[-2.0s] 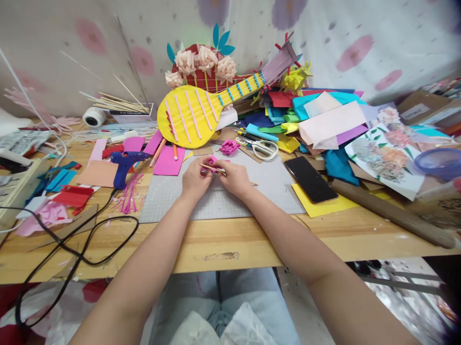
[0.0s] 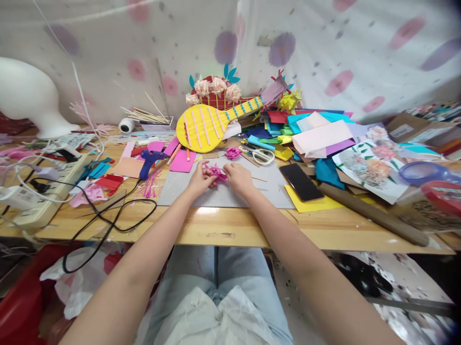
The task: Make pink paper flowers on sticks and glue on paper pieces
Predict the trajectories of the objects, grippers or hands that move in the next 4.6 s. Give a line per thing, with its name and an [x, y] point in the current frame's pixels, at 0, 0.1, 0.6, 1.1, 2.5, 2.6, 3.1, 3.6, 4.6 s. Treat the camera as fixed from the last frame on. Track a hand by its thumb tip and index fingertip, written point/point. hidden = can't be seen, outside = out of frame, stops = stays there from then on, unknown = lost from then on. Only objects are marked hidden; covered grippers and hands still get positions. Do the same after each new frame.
pink paper flower: [215, 173] [215, 175] [213, 175] [217, 176] [217, 172] [217, 172] [216, 173] [216, 164] [213, 167]
thin wooden stick: [239, 174] [237, 179] [239, 180] [242, 181] [242, 183] [242, 182] [243, 186] [241, 182] [228, 186]
left hand: [219, 177]/[210, 164] [218, 179]/[209, 166] [219, 182]/[211, 169] [216, 183]/[216, 174] [212, 183]/[218, 174] [211, 183]/[218, 174] [213, 175]/[211, 175] [216, 172]/[216, 177] [208, 166]/[206, 173]
right hand: [223, 170]/[224, 172] [224, 170]/[224, 172] [219, 178]/[224, 181] [217, 180]/[225, 185] [219, 181]/[224, 185] [218, 182]/[224, 186] [223, 172]/[228, 181] [216, 176]/[220, 181] [215, 181]/[217, 178]

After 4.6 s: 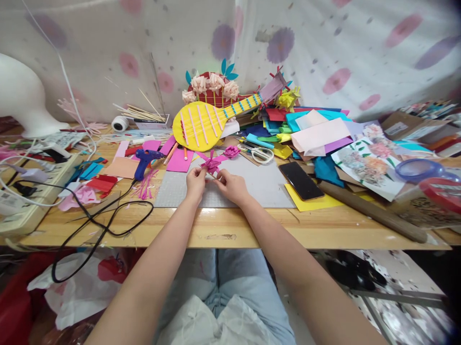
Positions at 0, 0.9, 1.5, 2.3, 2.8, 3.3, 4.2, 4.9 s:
pink paper flower: [212, 166] [216, 165] [211, 162] [205, 171] [203, 170] [202, 169] [206, 167] [210, 169]
right hand: [215, 181]/[216, 177] [218, 168]/[218, 178] [213, 180]/[215, 181] [215, 181]/[218, 182] [215, 181]/[216, 182] [216, 179]/[218, 178] [218, 176]/[219, 180] [219, 176]/[220, 183]

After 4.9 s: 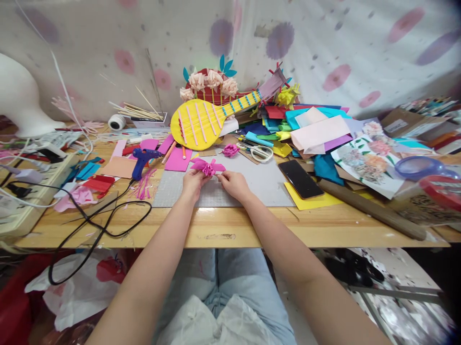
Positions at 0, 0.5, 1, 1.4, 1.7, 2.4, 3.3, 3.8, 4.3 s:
pink paper flower: [208, 169] [206, 170] [209, 166] [209, 165] [211, 165] [214, 160] [209, 160] [205, 166] [205, 167]
thin wooden stick: [227, 180] [226, 180] [224, 183] [225, 183] [226, 181] [226, 180] [224, 176] [218, 176] [215, 174]
left hand: [208, 170]/[208, 168] [209, 169]/[206, 167] [206, 167]/[202, 168] [208, 165]/[202, 168] [209, 165]/[204, 168] [212, 161]/[207, 164] [205, 160]/[201, 163] [203, 169]/[199, 165] [202, 170]/[198, 166]
right hand: [217, 175]/[218, 182] [215, 175]/[216, 183] [214, 178]/[215, 179] [215, 177]/[216, 180] [215, 172]/[218, 169] [220, 159]/[225, 159] [218, 176]/[221, 178] stops

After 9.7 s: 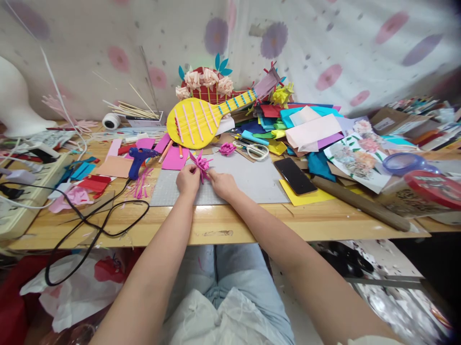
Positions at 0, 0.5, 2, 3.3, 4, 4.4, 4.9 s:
pink paper flower: [202, 166] [201, 166] [202, 166] [193, 161] [186, 159] [195, 165] [206, 168]
thin wooden stick: [210, 175] [209, 176] [209, 176] [204, 175] [202, 176] [223, 161] [221, 162]
left hand: [199, 168]/[199, 168] [198, 169]/[199, 170] [199, 170]/[200, 170] [191, 165]/[191, 165] [183, 165]/[183, 163] [188, 169]/[191, 164] [203, 166]/[197, 167]
right hand: [208, 176]/[209, 176] [207, 177]/[208, 176] [207, 175]/[210, 175] [203, 182]/[208, 180] [208, 183]/[209, 182] [226, 166]/[224, 169] [221, 164]/[222, 171]

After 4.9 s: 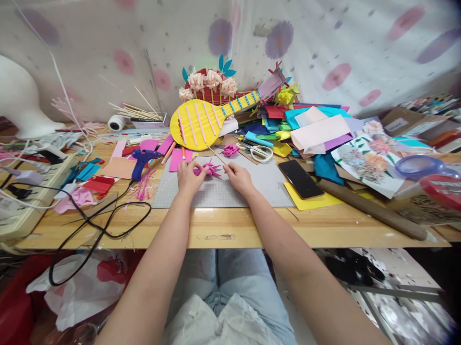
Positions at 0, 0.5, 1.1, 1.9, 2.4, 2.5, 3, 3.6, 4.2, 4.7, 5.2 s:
thin wooden stick: [224, 164] [227, 165] [227, 168] [235, 175] stops
left hand: [206, 168]/[200, 169] [208, 171]/[205, 171] [209, 170]/[207, 170] [209, 173]/[214, 169] [211, 173]/[212, 168] [214, 173]/[214, 170] [214, 174]/[214, 173] [213, 172]/[213, 172] [211, 169]/[211, 175] stops
right hand: [224, 166]/[225, 173] [226, 168]/[226, 168] [227, 169]/[224, 169] [216, 172]/[229, 180] [214, 172]/[226, 179] [215, 172]/[227, 179] [220, 168]/[228, 177] [222, 170]/[221, 170] stops

